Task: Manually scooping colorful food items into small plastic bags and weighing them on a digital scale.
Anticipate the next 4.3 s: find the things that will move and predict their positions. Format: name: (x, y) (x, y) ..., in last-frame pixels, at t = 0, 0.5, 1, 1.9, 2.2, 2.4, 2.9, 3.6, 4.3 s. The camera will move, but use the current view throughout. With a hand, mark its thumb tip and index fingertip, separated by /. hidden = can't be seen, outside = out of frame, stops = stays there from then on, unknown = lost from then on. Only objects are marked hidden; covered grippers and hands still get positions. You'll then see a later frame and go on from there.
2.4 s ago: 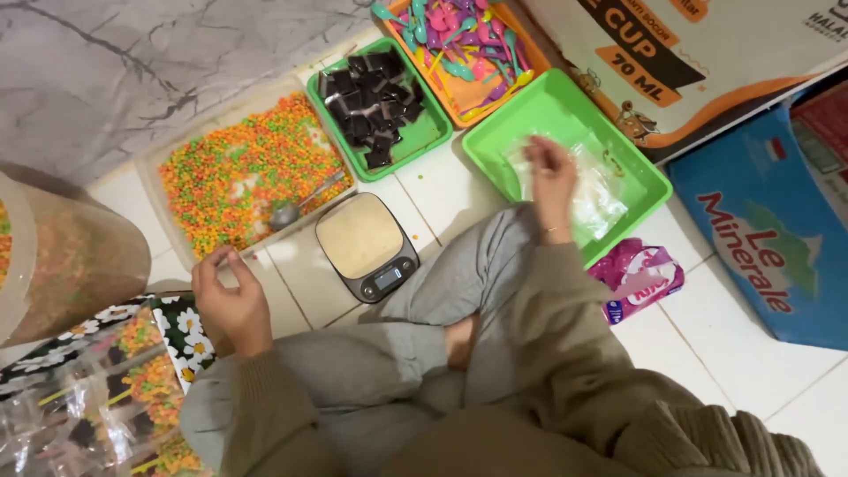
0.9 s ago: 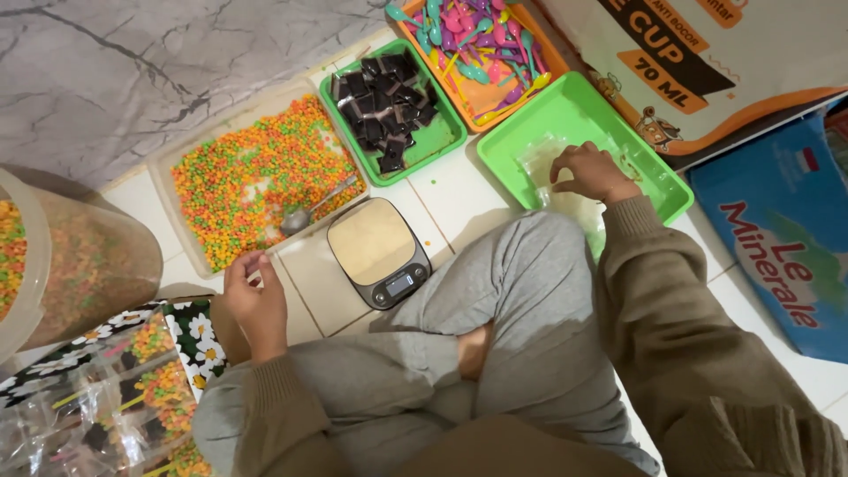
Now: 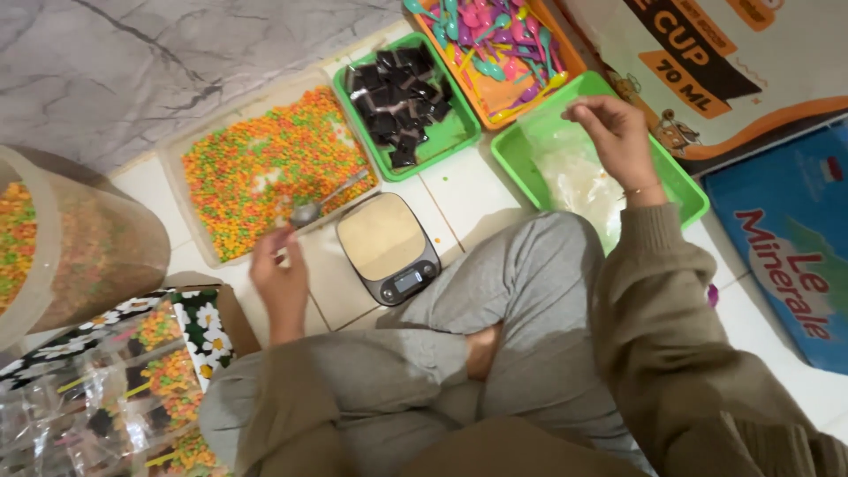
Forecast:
small clear zip bag: (554, 135) (408, 193) (415, 187) (413, 186) (412, 189) (411, 189) (408, 190) (383, 178) (385, 195)
left hand: (294, 239)/(290, 229) (380, 184)/(388, 178) (396, 192)/(397, 181) (396, 192)/(398, 179) (397, 192)/(399, 180) (393, 190)/(396, 182) (390, 190)/(394, 185) (384, 181)/(385, 179) (389, 188)/(388, 192)
right hand: (572, 112)/(570, 104) (410, 167)/(396, 162) (404, 158)/(391, 155) (403, 158)/(388, 155) (402, 161)/(387, 157) (402, 163)/(386, 158) (401, 164)/(387, 160) (386, 195)/(385, 169) (398, 195)/(386, 177)

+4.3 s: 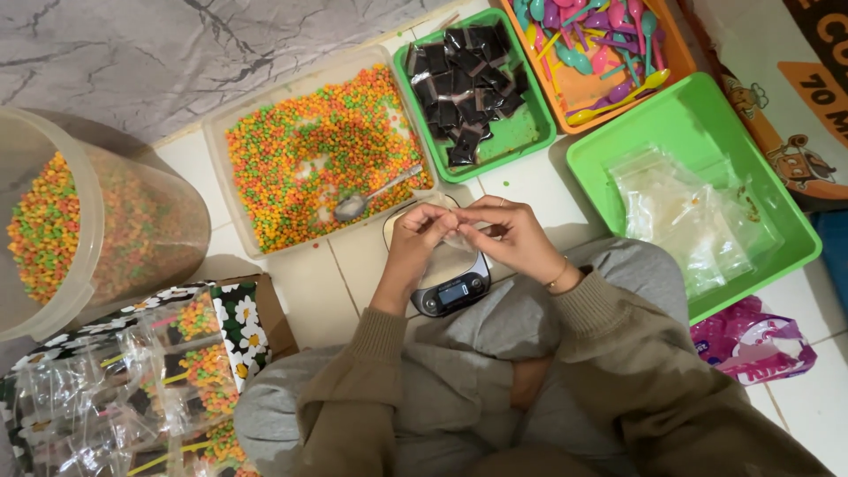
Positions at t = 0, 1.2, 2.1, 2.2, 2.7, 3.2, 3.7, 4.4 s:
small clear zip bag: (450, 225) (450, 204) (523, 168) (529, 162) (526, 153) (523, 151) (524, 155) (516, 159)
small pink plastic spoon: hidden hidden hidden hidden hidden (600, 30) (559, 123) (519, 142)
left hand: (455, 215)/(453, 217) (463, 221)/(443, 209) (552, 186)/(524, 125) (558, 186)/(530, 122) (553, 175)/(529, 114) (551, 173)/(521, 114) (551, 171)/(519, 115) (543, 166)/(517, 114)
right hand: (467, 231)/(456, 209) (476, 210)/(477, 204) (602, 81)/(604, 75) (598, 64)/(596, 51) (550, 34)/(551, 26) (593, 31)/(594, 22) (593, 128)/(590, 122) (529, 143)/(535, 137)

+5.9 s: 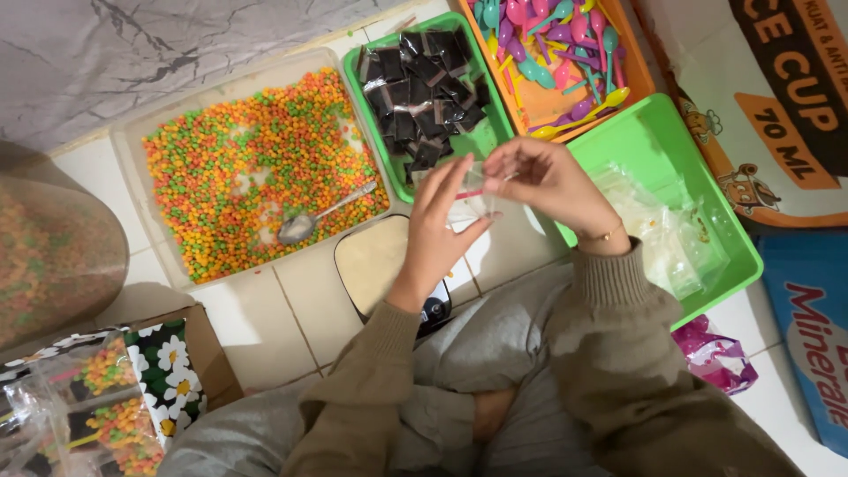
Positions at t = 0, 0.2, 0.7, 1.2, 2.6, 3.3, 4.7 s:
small clear zip bag: (474, 196) (454, 200) (178, 256) (124, 230) (50, 242) (99, 229) (104, 221)
small pink plastic spoon: (470, 193) (449, 190) (172, 258) hidden (48, 253) (101, 235) hidden
metal spoon: (321, 215) (321, 215) (321, 215) (326, 219) (216, 188) (259, 217) (266, 222)
left hand: (497, 213)/(470, 155) (486, 208)/(449, 153) (221, 258)/(150, 224) (184, 243)/(67, 206) (109, 231)/outside (136, 241)/(46, 213) (131, 221)/(86, 208)
right hand: (485, 190)/(486, 165) (522, 124)/(521, 117) (464, 151)/(468, 145) (353, 204)/(354, 195) (256, 190)/(240, 184) (261, 199)/(260, 207) (271, 210)/(280, 213)

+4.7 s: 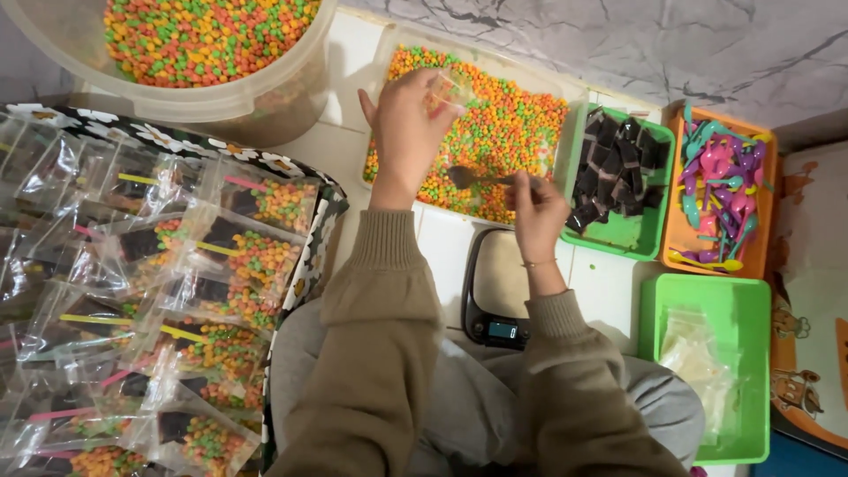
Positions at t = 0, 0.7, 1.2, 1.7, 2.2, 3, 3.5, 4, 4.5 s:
small clear zip bag: (445, 95) (438, 96) (445, 106) (444, 91) (433, 81) (435, 95) (438, 88) (424, 81) (424, 83)
metal spoon: (488, 179) (512, 163) (529, 88) (525, 137) (453, 175) (531, 87) (524, 125) (452, 183) (502, 155)
left hand: (458, 109)/(450, 80) (451, 123)/(424, 54) (459, 135)/(448, 69) (467, 108)/(442, 76) (462, 99)/(426, 53) (450, 125)/(433, 62) (456, 109)/(430, 69) (451, 91)/(419, 56) (439, 106)/(414, 58)
right hand: (519, 175)/(512, 181) (559, 160)/(549, 171) (600, 75)/(579, 85) (571, 140)/(555, 146) (484, 169)/(472, 180) (608, 87)/(585, 99) (575, 137)/(557, 139) (488, 176)/(473, 190) (552, 159)/(540, 163)

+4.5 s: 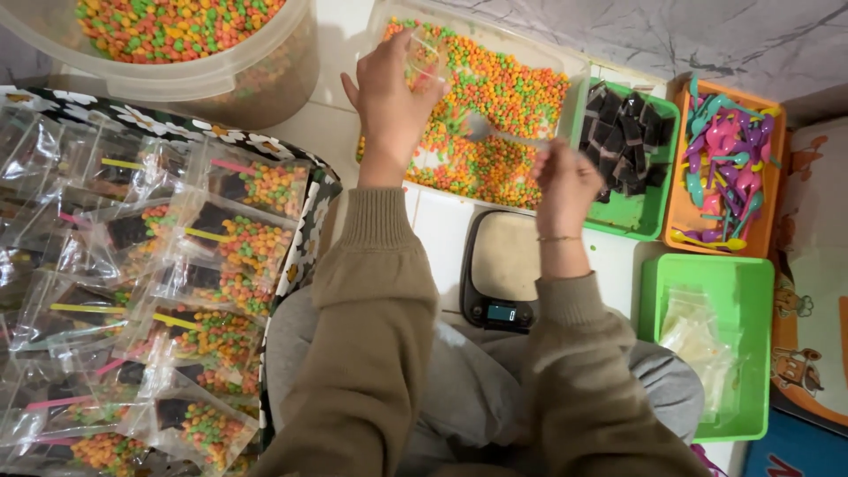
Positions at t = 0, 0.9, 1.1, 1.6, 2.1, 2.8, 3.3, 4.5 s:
small clear zip bag: (424, 64) (436, 82) (446, 86) (557, 211) (507, 276) (502, 280) (502, 280) (531, 290)
metal spoon: (507, 138) (509, 170) (496, 184) (485, 175) stops
left hand: (440, 88)/(413, 36) (459, 94)/(439, 71) (472, 103)/(451, 71) (545, 258)/(563, 153) (475, 257)/(426, 194) (463, 251)/(422, 181) (465, 253)/(427, 185) (528, 333)/(540, 248)
right hand: (559, 142)/(547, 147) (550, 174)/(536, 179) (541, 198)/(553, 189) (565, 233)/(573, 229) (545, 287)/(550, 283) (596, 290)/(596, 284) (587, 291)/(586, 285) (562, 306)/(566, 304)

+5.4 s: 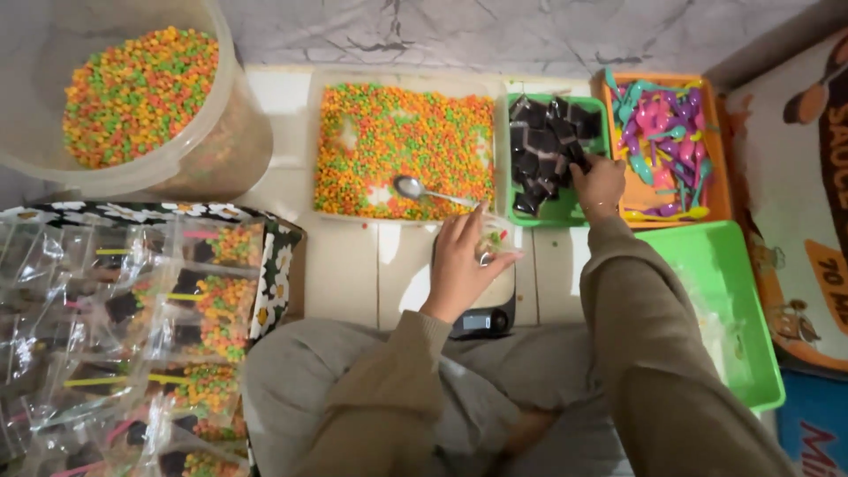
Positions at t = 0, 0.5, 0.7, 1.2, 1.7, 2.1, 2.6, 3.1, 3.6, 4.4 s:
small clear zip bag: (493, 241) (496, 235) (494, 235) (501, 256) (508, 267) (514, 278) (523, 291) (521, 301) (518, 294) (518, 293)
dark chocolate sachet: (578, 159) (572, 161) (539, 208) (510, 261) (504, 269) (510, 283) (526, 297) (522, 309) (526, 296) (524, 299)
left hand: (523, 257)/(486, 199) (522, 250)/(485, 193) (516, 254)/(486, 196) (515, 268)/(506, 212) (520, 280)/(519, 228) (541, 325)/(531, 247) (531, 280)/(532, 273) stops
right hand: (573, 167)/(585, 157) (585, 157)/(582, 155) (558, 202)/(555, 194) (514, 262)/(511, 254) (518, 268)/(515, 255) (525, 283)/(519, 274) (545, 296)/(567, 298) (528, 310)/(540, 294) (551, 294)/(558, 283) (535, 303)/(546, 285)

